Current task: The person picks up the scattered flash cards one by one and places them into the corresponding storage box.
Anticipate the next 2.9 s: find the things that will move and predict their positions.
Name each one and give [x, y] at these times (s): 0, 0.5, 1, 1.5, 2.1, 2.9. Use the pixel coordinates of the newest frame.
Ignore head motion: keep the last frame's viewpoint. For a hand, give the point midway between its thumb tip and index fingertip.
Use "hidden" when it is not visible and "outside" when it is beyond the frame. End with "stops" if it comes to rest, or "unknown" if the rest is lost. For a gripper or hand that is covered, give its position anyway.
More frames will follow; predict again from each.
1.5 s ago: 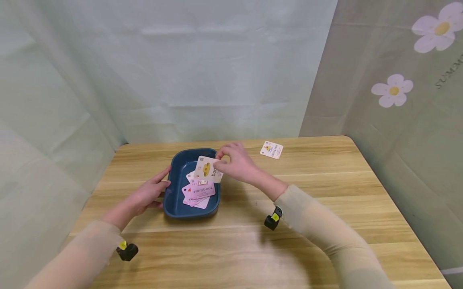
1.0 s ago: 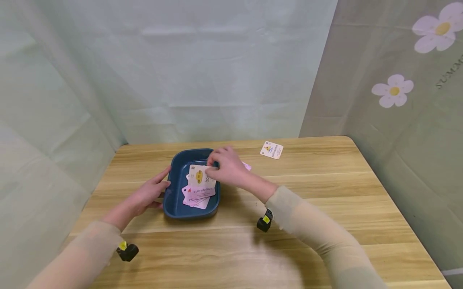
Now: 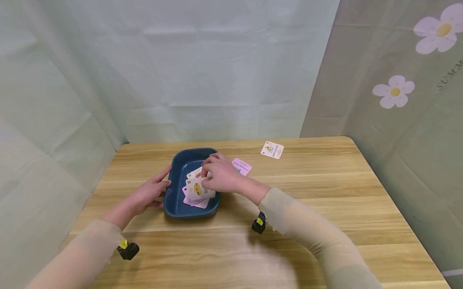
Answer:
white flash card with yellow boat picture: [200, 189] [201, 193] [200, 196] [202, 200] stops
right hand: [197, 181] [195, 186] [194, 188] [192, 185] [193, 180] [199, 172]

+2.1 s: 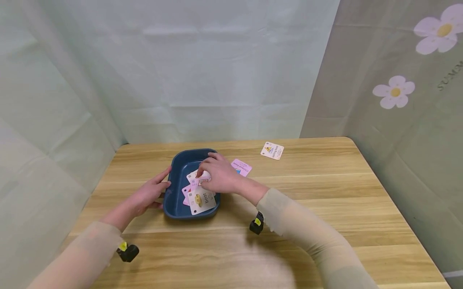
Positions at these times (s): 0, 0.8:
right hand: [192, 181] [199, 173]

